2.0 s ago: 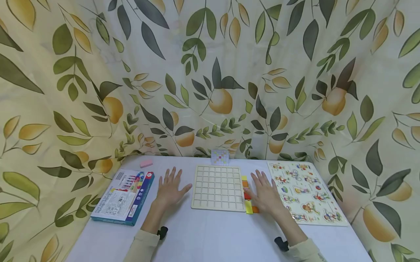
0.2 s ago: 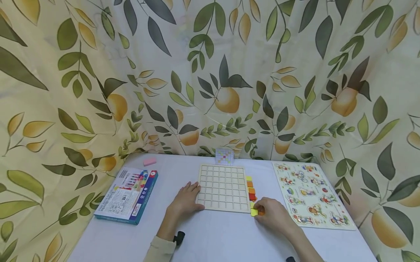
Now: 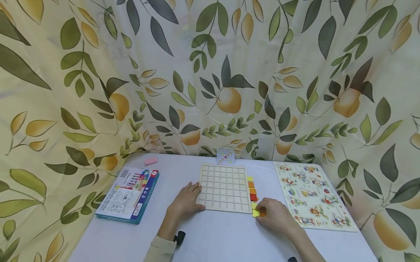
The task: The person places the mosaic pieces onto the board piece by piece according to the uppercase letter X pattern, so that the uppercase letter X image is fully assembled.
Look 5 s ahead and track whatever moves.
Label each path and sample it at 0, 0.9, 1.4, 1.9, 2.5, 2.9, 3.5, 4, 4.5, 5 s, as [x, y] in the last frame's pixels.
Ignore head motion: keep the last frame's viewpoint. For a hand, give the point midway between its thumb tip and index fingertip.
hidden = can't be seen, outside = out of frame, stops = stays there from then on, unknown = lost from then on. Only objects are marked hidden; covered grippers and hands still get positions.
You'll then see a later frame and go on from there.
yellow square tile: [255, 213] [240, 191] [229, 180] [219, 175] [211, 171] stops
right hand: [263, 214] [248, 190] [237, 178] [227, 173] [219, 171] [219, 171] [222, 172] [236, 175] [251, 185] [262, 203]

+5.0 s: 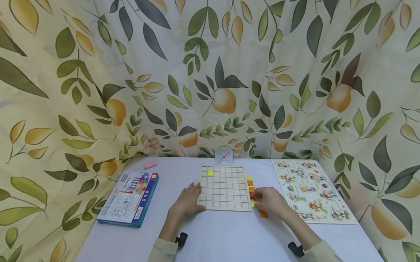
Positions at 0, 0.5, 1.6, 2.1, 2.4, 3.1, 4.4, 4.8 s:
yellow square tile: [253, 204] [254, 204] [235, 185] [222, 180] [217, 178] stops
right hand: [261, 201] [263, 205] [243, 183] [231, 178] [226, 177] [226, 177] [261, 195] [261, 195]

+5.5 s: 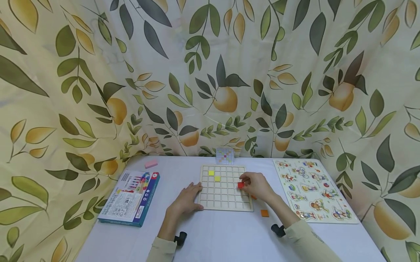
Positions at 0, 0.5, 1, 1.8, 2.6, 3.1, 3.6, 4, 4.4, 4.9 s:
red square tile: [240, 185] [230, 183] [225, 184] stops
right hand: [248, 183] [238, 181] [233, 182] [235, 182] [257, 186] [261, 186] [262, 186] [261, 186] [262, 187] [261, 191]

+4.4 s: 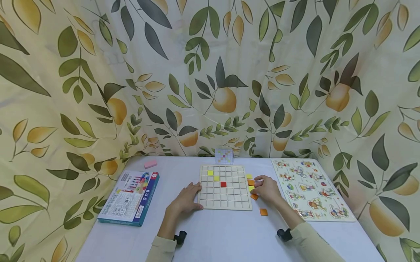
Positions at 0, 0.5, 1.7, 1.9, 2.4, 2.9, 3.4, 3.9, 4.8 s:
yellow square tile: [251, 188] [252, 191] [244, 185] [239, 186] [230, 190] stops
right hand: [260, 186] [260, 190] [254, 185] [249, 185] [241, 190] [240, 190] [240, 188] [244, 181] [255, 175]

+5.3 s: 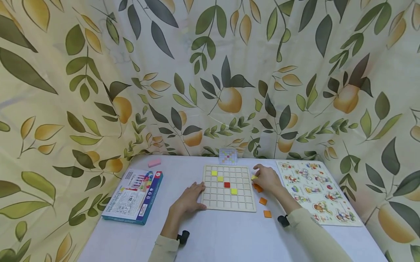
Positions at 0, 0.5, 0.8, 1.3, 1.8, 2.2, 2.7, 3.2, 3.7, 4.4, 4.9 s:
yellow square tile: [253, 177] [249, 181] [246, 187] [242, 195] stops
orange square tile: hidden hidden hidden hidden hidden hidden [256, 186] [255, 186] [256, 187] [246, 178] [240, 174]
right hand: [261, 174] [257, 178] [252, 184] [248, 192] [249, 196] [254, 194] [267, 190] [268, 189] [264, 184] [253, 175] [247, 172]

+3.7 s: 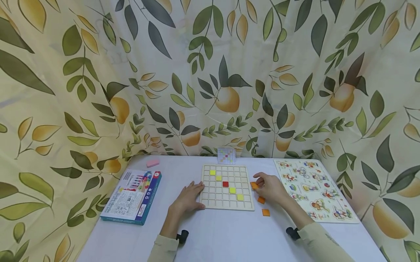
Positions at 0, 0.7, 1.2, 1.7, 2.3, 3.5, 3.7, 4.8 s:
orange square tile: [255, 186] [244, 177] [238, 173] stops
orange square tile: hidden hidden hidden hidden hidden [249, 181] [245, 180] [232, 178]
right hand: [262, 183] [251, 174] [245, 171] [245, 170] [256, 176] [256, 179] [251, 178] [239, 175]

